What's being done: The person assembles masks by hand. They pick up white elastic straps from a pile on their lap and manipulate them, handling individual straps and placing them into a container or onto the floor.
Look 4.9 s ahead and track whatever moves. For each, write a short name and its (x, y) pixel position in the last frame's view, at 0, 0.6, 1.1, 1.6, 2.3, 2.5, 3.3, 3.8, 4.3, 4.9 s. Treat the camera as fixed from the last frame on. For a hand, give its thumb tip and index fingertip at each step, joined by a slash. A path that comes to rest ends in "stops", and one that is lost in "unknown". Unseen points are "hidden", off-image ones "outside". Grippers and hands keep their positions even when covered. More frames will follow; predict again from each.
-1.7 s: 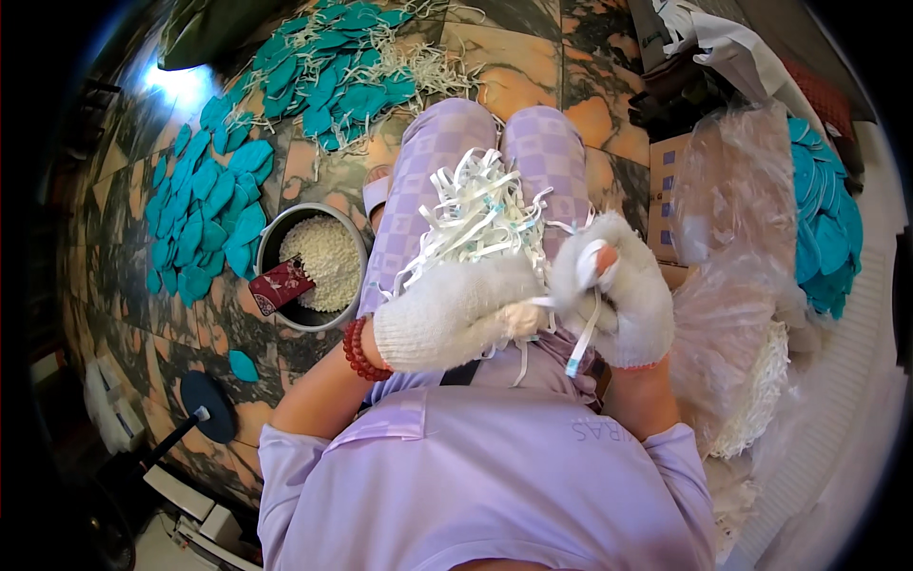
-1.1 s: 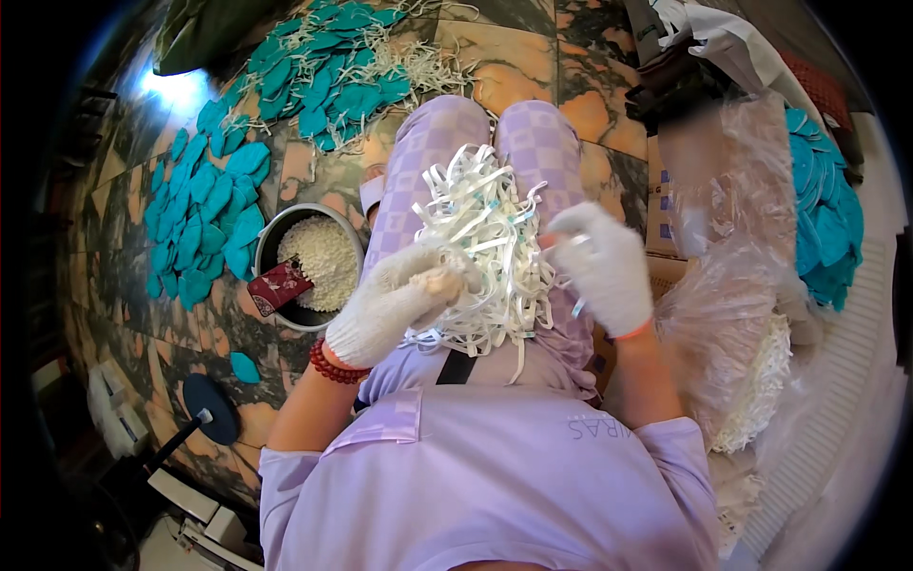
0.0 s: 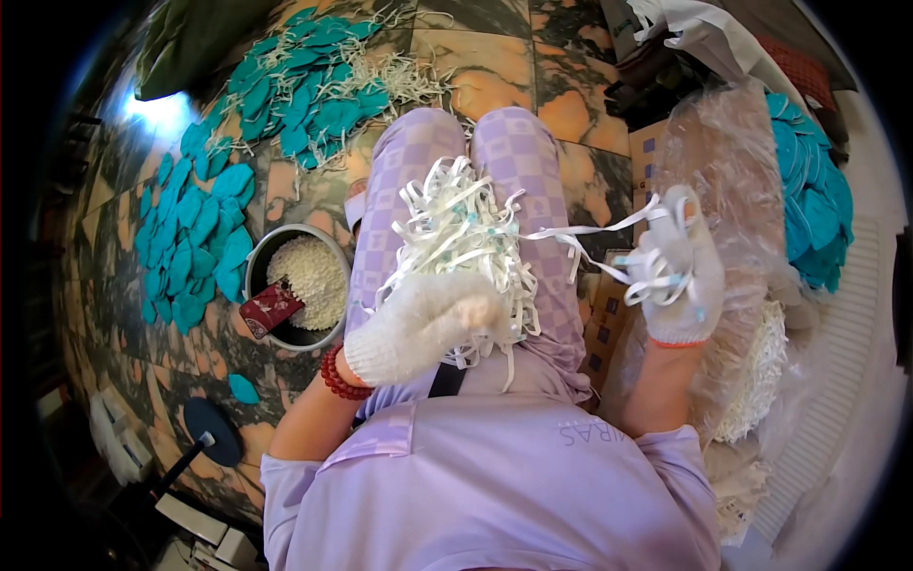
bunch of white elastic straps: (645, 266) (632, 293) (601, 292) (577, 333) (835, 343) (836, 364) hidden hidden hidden hidden
bunch of white elastic straps: hidden hidden hidden hidden hidden hidden hidden (514, 229) (606, 249) (558, 298)
tangled white elastic strap: hidden (567, 252) (567, 252) (567, 252) (720, 291) (757, 309) (683, 311) stops
left hand: (503, 322)/(510, 320) (553, 302)/(539, 300) (581, 318)/(563, 314) (547, 334)/(532, 339) (302, 260)/(318, 260) (281, 260)/(290, 259) (315, 233)/(311, 227) (470, 256)/(470, 209) (516, 280)/(524, 269) (517, 323)/(522, 310)
right hand: (699, 209)/(673, 211) (649, 257)/(646, 252) (609, 262)/(606, 257) (572, 338)/(582, 337) (860, 339)/(855, 330) (857, 349)/(854, 345) (676, 275)/(684, 259) (534, 246)/(533, 235) (670, 261)/(672, 234) (560, 301)/(549, 285)

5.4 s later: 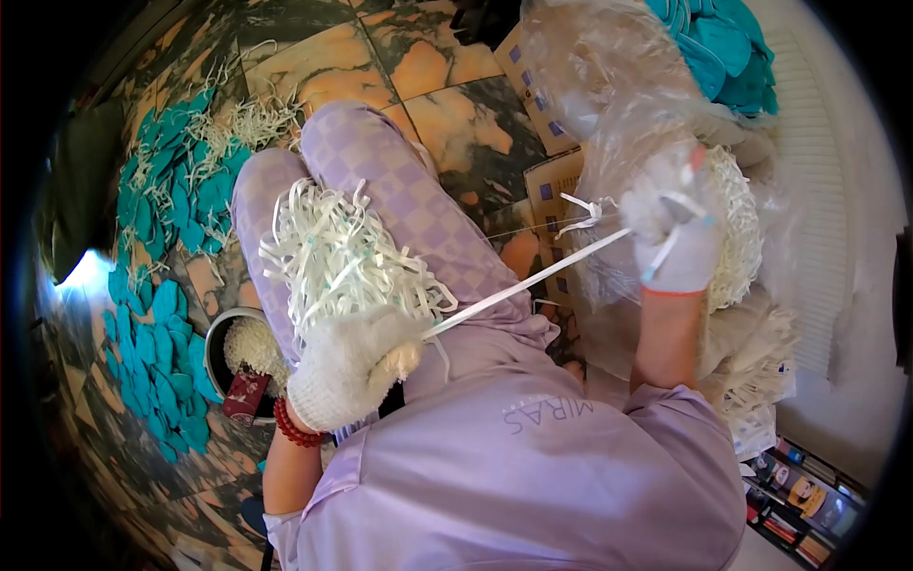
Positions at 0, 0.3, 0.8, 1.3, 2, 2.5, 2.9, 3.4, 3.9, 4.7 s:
bunch of white elastic straps: (628, 233) (569, 273) (457, 326) (500, 320) (588, 233) (829, 219) hidden hidden hidden hidden
tangled white elastic strap: (591, 214) (591, 214) (591, 214) (591, 214) (662, 210) (772, 207) hidden hidden hidden hidden
white elastic strap: hidden hidden hidden hidden hidden (509, 249) (509, 249) (509, 249) (513, 234) (491, 286)
left hand: (409, 353)/(415, 336) (414, 327)/(421, 323) (358, 294)/(370, 286) (268, 282)/(291, 282) (334, 275)/(328, 254) (379, 278)/(368, 246) (372, 278)/(367, 257) (335, 264)/(337, 251) (431, 302)/(426, 248) (487, 326)/(469, 283)
right hand: (706, 158)/(694, 182) (632, 204)/(617, 236) (453, 397)/(460, 375) (507, 379)/(505, 364) (607, 223)/(605, 215) (857, 230)/(851, 216) (784, 217)/(776, 203) (772, 186)/(774, 168) (460, 278)/(439, 245) (492, 292)/(494, 272)

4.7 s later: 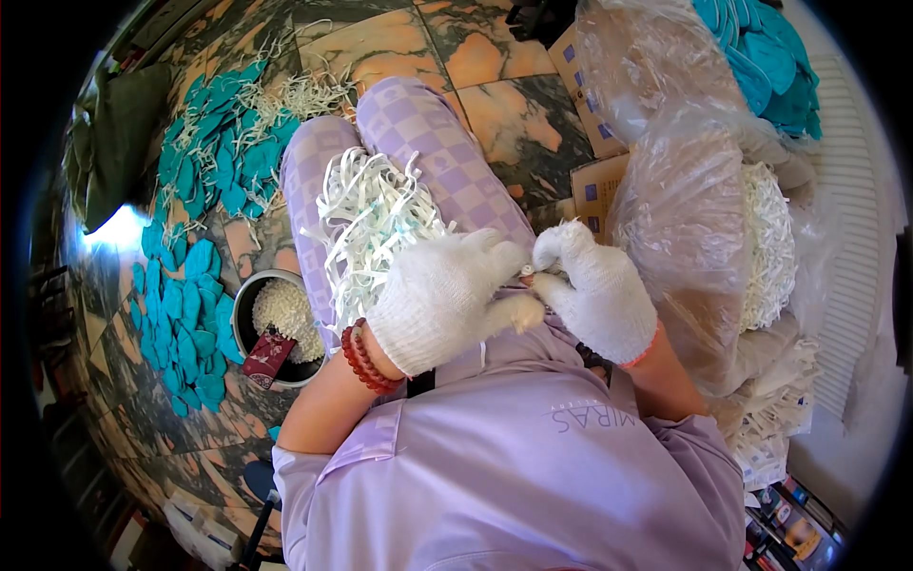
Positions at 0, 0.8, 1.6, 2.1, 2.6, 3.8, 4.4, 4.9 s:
white elastic strap: (531, 271) (651, 280) hidden hidden hidden hidden hidden hidden
bunch of white elastic straps: hidden hidden hidden (471, 217) (491, 267) (461, 241) (507, 222) (648, 189)
left hand: (523, 310)/(509, 264) (314, 207)/(331, 209) (386, 239)/(387, 242) (400, 220)/(387, 197) (482, 291)/(473, 259) (384, 253)/(398, 261) (483, 290)/(479, 285) (441, 315)/(444, 316)
right hand: (532, 276)/(536, 255) (694, 258)/(689, 239) (574, 229)/(567, 217) (499, 238)/(492, 226) (502, 265)/(494, 254) (457, 247)/(454, 236) (539, 208)/(529, 213) (779, 124)/(778, 133)

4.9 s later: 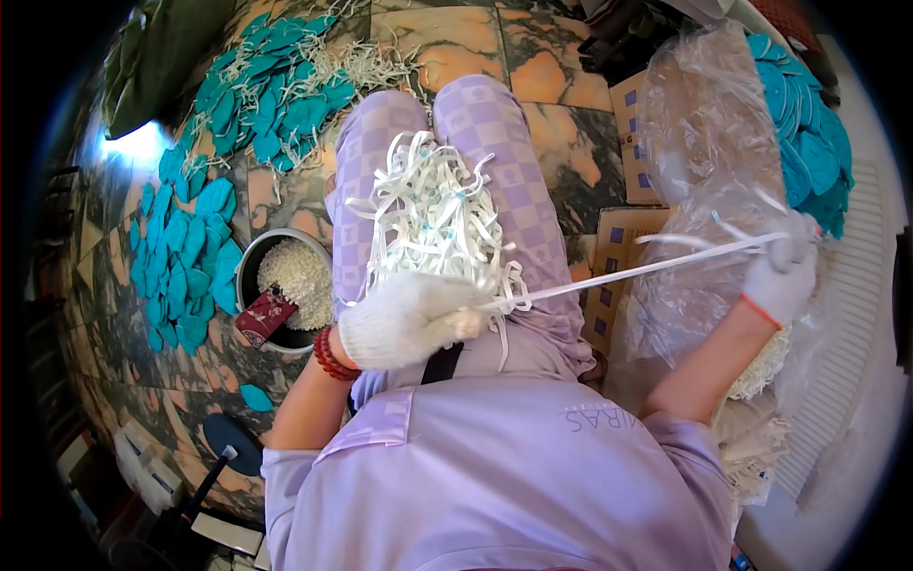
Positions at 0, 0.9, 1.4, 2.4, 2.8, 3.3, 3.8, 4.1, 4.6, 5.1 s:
bunch of white elastic straps: (692, 257) (493, 260) (554, 217) hidden hidden hidden hidden hidden hidden hidden
bunch of white elastic straps: hidden hidden hidden hidden hidden (511, 277) (537, 273) (533, 278) (529, 284) (569, 302)
left hand: (477, 323)/(475, 324) (462, 237)/(471, 240) (459, 218)/(477, 247) (414, 241)/(430, 253) (420, 233)/(446, 249) (512, 294)/(511, 258) (499, 296)/(496, 296) (458, 319)/(456, 328) (445, 274)/(452, 294) (540, 316)/(538, 292)
right hand: (810, 225)/(808, 233) (502, 273)/(492, 268) (589, 218)/(566, 236) (862, 305)/(857, 307) (609, 267)/(605, 256) (523, 285)/(524, 273) (573, 267)/(566, 275) (758, 237)/(751, 259) (527, 298)/(534, 270) (568, 300)/(566, 290)

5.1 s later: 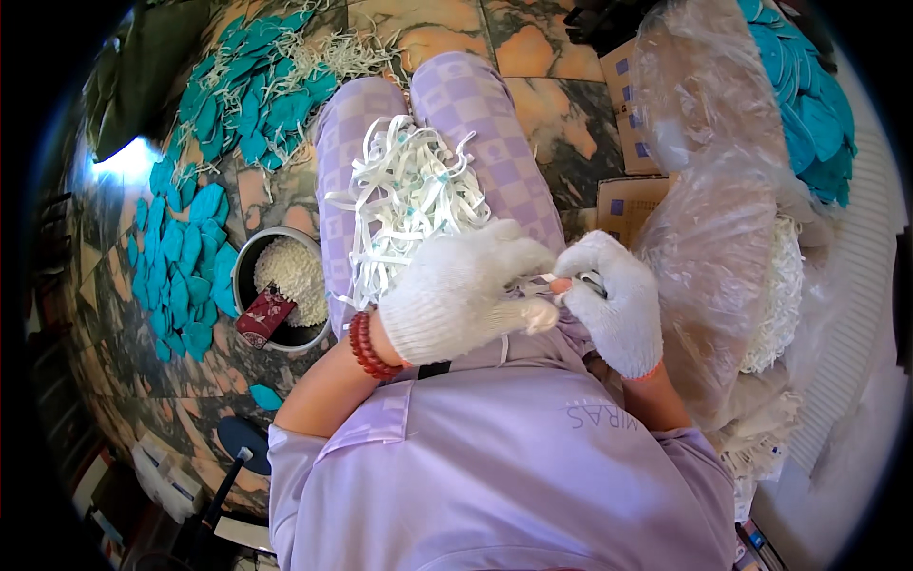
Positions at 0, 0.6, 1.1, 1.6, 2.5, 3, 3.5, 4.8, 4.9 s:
bunch of white elastic straps: (568, 283) (530, 271) (578, 252) (632, 249) (584, 262) (657, 240) (641, 295) (549, 241) (545, 244)
left hand: (538, 298)/(534, 273) (523, 297)/(500, 294) (530, 301)/(511, 299) (498, 289)/(503, 294) (525, 312)/(512, 323) (488, 307)/(488, 333) (478, 243)/(500, 245) (537, 283)/(525, 258) (524, 286)/(514, 267)
right hand: (567, 280)/(564, 269) (532, 286)/(526, 247) (648, 237)/(628, 239) (656, 255)/(663, 208) (656, 185)/(655, 239) (742, 182)/(734, 214) (817, 276)/(773, 301) (550, 269)/(548, 254) (546, 273)/(544, 259)

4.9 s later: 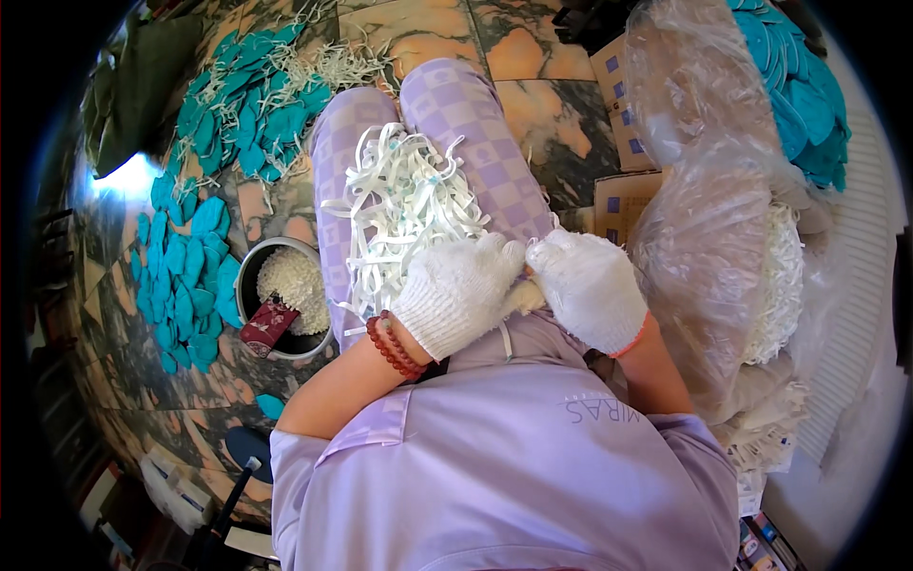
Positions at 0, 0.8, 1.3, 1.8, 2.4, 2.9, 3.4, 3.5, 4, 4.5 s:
bunch of white elastic straps: (536, 243) (770, 217) hidden hidden hidden hidden hidden hidden hidden hidden
small white strap piece: hidden hidden (544, 189) (544, 189) (521, 198) (565, 167) hidden hidden hidden hidden
left hand: (519, 285)/(507, 267) (297, 283)/(310, 285) (267, 290)/(252, 271) (289, 190)/(291, 190) (295, 213)/(301, 222) (315, 187)/(316, 207) (310, 190)/(319, 187) (307, 196)/(317, 195) (388, 245)/(370, 216) (381, 231)/(346, 197)
right hand: (539, 271)/(536, 257) (819, 225)/(822, 222) (858, 277)/(863, 271) (711, 190)/(709, 180) (522, 215)/(522, 207) (559, 196)/(575, 169) (784, 276)/(795, 262) (754, 269)/(762, 253) (498, 217)/(472, 181) (530, 212)/(512, 200)

